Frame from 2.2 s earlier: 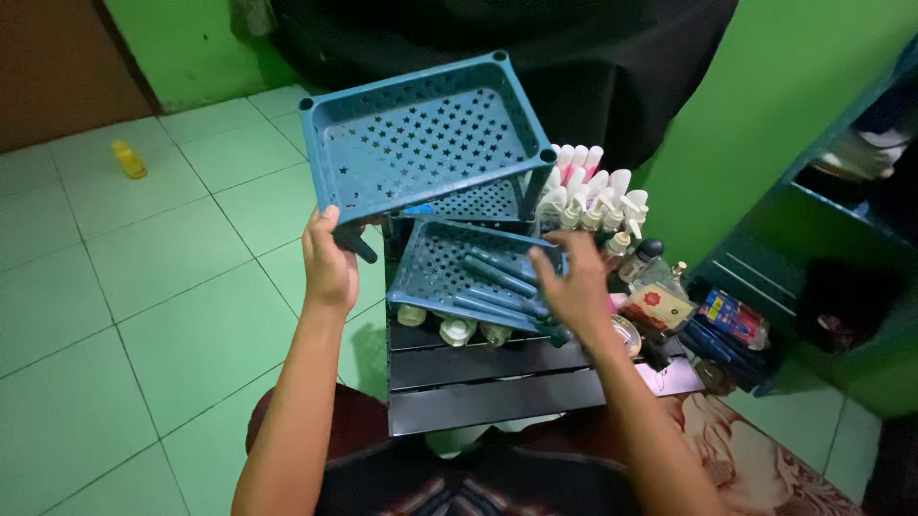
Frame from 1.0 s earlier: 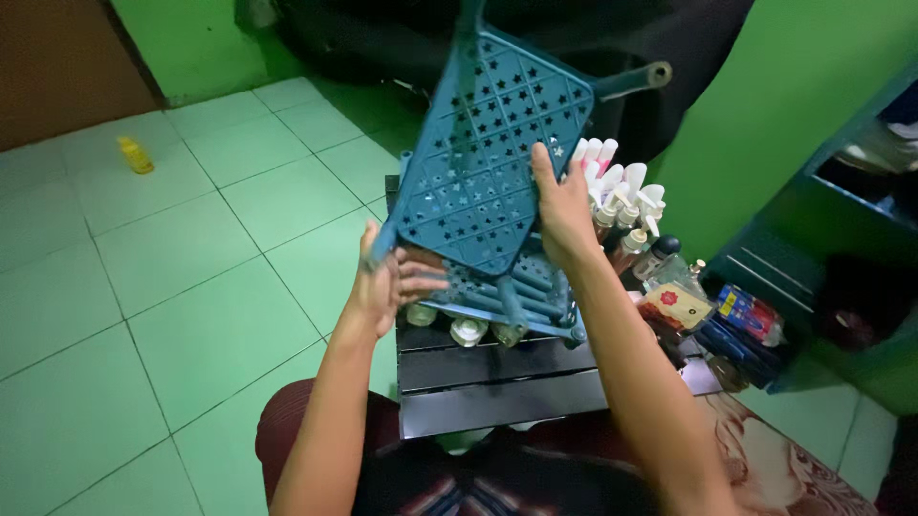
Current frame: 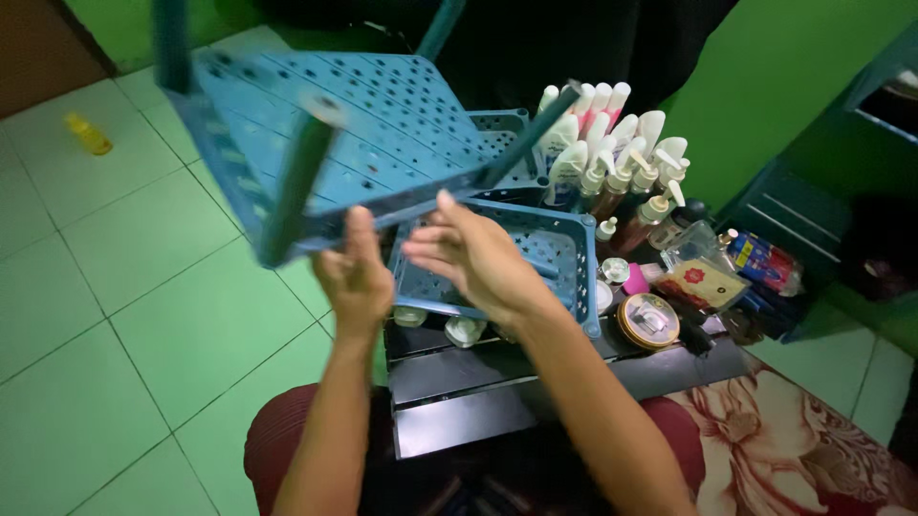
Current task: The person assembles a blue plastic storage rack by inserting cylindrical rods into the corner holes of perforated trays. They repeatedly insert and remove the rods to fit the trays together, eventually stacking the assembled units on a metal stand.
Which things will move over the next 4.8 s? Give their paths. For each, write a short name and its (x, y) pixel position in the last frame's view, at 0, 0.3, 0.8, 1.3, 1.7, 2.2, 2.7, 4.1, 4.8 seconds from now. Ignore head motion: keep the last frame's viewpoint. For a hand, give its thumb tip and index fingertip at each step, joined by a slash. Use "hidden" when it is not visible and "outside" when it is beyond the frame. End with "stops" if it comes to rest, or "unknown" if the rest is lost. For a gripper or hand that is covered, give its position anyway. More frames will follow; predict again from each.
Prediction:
blue star-perforated tray: (337, 143) (349, 146) (295, 106) (363, 120) (380, 117) (375, 122) (387, 127) (369, 135) (369, 133)
blue plastic rod: (531, 136) (542, 199) (487, 231) (471, 258) (459, 252) (459, 246) (462, 248) (493, 258) (493, 258)
blue plastic rod: (442, 26) (515, 64) (486, 110) (482, 157) (474, 191) (466, 203) (482, 209) (490, 230) (483, 235)
blue plastic rod: (298, 183) (173, 112) hidden hidden hidden hidden hidden hidden hidden
blue plastic rod: (172, 43) (235, 29) hidden hidden hidden hidden hidden hidden hidden
left hand: (359, 212)/(367, 218) (297, 205)/(289, 176) (416, 233)/(406, 206) (405, 236)/(402, 198) (376, 222)/(405, 207) (378, 213)/(408, 203) (383, 216)/(413, 207) (300, 221)/(345, 220) (424, 247)/(417, 234)
right hand: (455, 196)/(432, 210) (548, 193)/(566, 160) (512, 207)/(508, 214) (513, 188)/(541, 269) (495, 208)/(527, 249) (510, 205)/(522, 255) (521, 214)/(507, 232) (508, 219)/(510, 244) (505, 218)/(506, 255)

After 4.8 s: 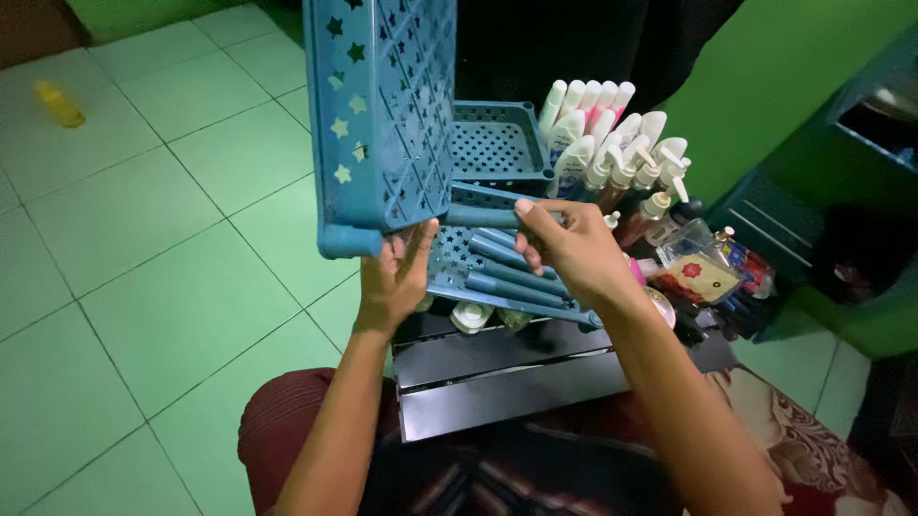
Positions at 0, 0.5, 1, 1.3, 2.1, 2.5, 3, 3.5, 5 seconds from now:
blue star-perforated tray: (384, 107) (371, 112) (388, 109) (392, 109) (411, 117) (420, 118) (376, 123) (399, 137) (451, 154)
blue plastic rod: (499, 218) (489, 232) (486, 234) (494, 234) (499, 245) (508, 243) (550, 219) (545, 226) (545, 226)
blue plastic rod: hidden (458, 31) (475, 52) (480, 65) (493, 79) (499, 84) (487, 79) (539, 129) (534, 163)
left hand: (435, 228)/(427, 215) (425, 222)/(422, 217) (426, 214)/(422, 193) (426, 215)/(425, 192) (438, 222)/(435, 206) (440, 227)/(436, 211) (404, 216)/(401, 207) (383, 253)/(387, 238) (378, 222)/(370, 209)
right hand: (521, 202)/(518, 240) (512, 203)/(532, 252) (520, 220)/(527, 253) (521, 228)/(528, 249) (524, 233)/(521, 244) (543, 243)/(541, 246) (566, 226)/(574, 212) (591, 145)/(600, 143) (608, 162)/(569, 204)

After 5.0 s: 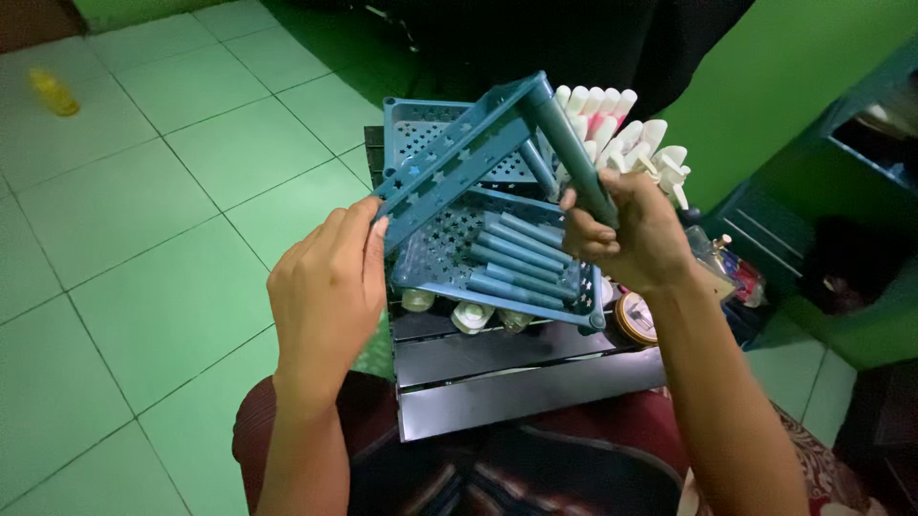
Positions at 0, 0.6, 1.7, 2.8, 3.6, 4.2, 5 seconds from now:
blue star-perforated tray: (456, 158) (450, 158) (371, 151) (393, 193) (367, 170) (403, 200) (429, 231)
blue plastic rod: (577, 161) (565, 158) (482, 234) (461, 226) stops
blue plastic rod: (538, 168) (528, 163) (498, 111) (512, 170) (494, 224) hidden hidden
left hand: (383, 223)/(375, 211) (384, 211)/(370, 203) (305, 198)/(303, 197) (309, 224)/(304, 195) (276, 211)/(267, 191) (325, 246)/(311, 239) (286, 210)/(320, 199)
right hand: (610, 168)/(570, 208) (579, 168)/(547, 186) (497, 246)/(494, 213) (521, 194)/(520, 213) (516, 239)/(515, 225) (560, 163)/(481, 171) (556, 225)/(525, 221)

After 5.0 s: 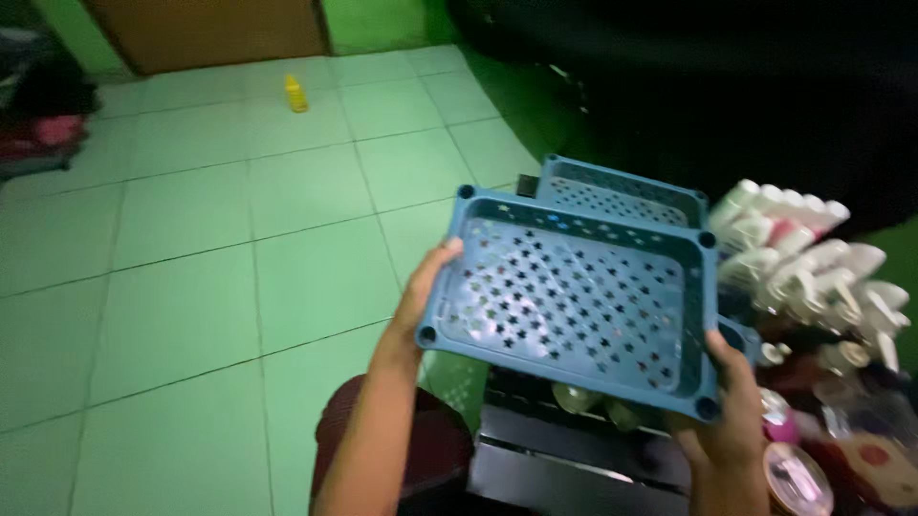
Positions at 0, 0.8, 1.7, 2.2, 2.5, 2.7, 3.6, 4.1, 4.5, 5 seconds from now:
blue star-perforated tray: (571, 298) (591, 316) (497, 190) (541, 218) (579, 273) (580, 258) (539, 210) (600, 290) (639, 291) (672, 281)
left hand: (452, 241)/(480, 237) (458, 243)/(482, 233) (389, 231)/(406, 224) (416, 237)/(441, 226) (447, 253)/(470, 231) (446, 250)/(464, 229) (414, 237)/(423, 225) (464, 253)/(484, 245) (503, 281)/(520, 250) (467, 253)/(507, 233)
right hand: (715, 337)/(677, 320) (725, 344)/(709, 327) (825, 389)/(787, 361) (883, 421)/(766, 459) (808, 392)/(723, 370) (794, 392)/(731, 358) (817, 391)/(774, 396) (776, 393)/(754, 353) (809, 396)/(768, 368) (832, 397)/(811, 393)

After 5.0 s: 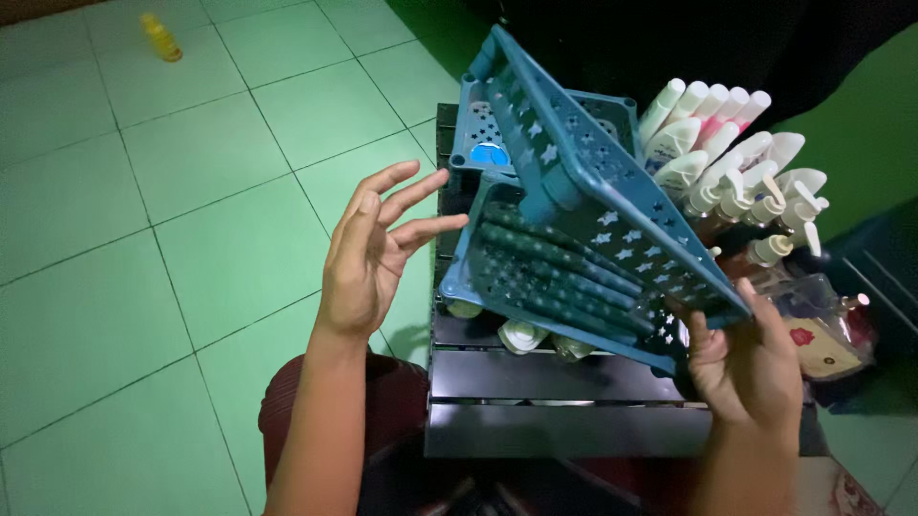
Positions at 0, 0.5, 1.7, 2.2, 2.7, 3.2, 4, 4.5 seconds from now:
blue star-perforated tray: (602, 193) (592, 207) (474, 231) (447, 224) (497, 163) (711, 246) (839, 239) (852, 243)
left hand: (367, 194)/(416, 165) (411, 225)/(441, 177) (361, 175)/(386, 169) (359, 167)/(391, 164) (356, 181)/(375, 169) (468, 191)/(490, 183) (463, 143)/(459, 164) (459, 138)/(459, 172)
right hand: (752, 284)/(735, 284) (737, 283)/(715, 271) (719, 297)/(688, 273) (702, 299)/(672, 274) (729, 303)/(687, 262) (867, 350)/(808, 311) outside/(900, 308) outside

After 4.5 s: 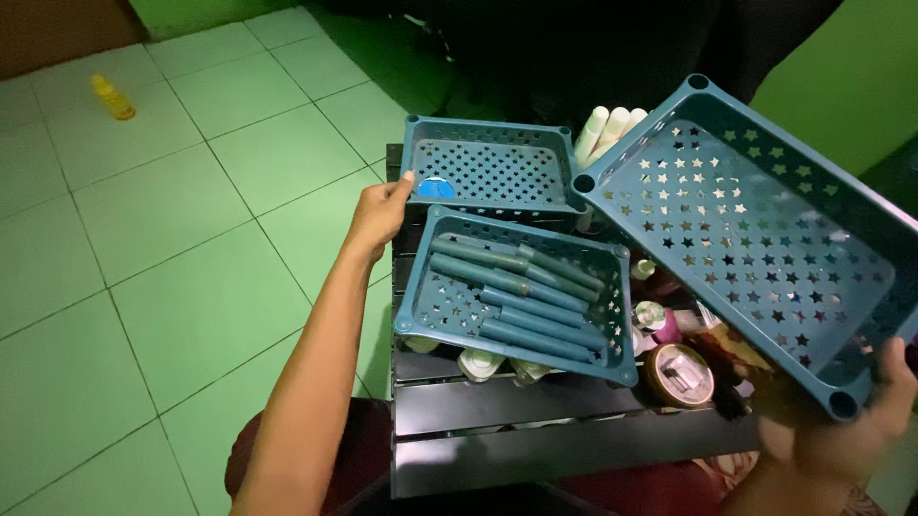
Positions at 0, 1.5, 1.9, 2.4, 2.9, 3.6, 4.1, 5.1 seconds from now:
blue star-perforated tray: (760, 241) (760, 240) (748, 244) (742, 244) (743, 246) (738, 248) (690, 253) (544, 286)
blue perforated tray with round sticker: (488, 169) (473, 148) (475, 145) (477, 146) (482, 159) stops
left hand: (409, 175)/(413, 206) (385, 173)/(399, 184) (385, 171)/(397, 181) (385, 170)/(403, 182) (398, 175)/(411, 190) (406, 174)/(418, 192) (409, 175)/(419, 189) (395, 181)/(403, 186)
right hand: (894, 354)/(833, 305) (900, 349)/(822, 294) (883, 334)/(816, 276) (879, 340)/(821, 282) (880, 350)/(815, 312) (874, 355)/(809, 310) (828, 337)/(774, 317) (673, 306)/(639, 314)

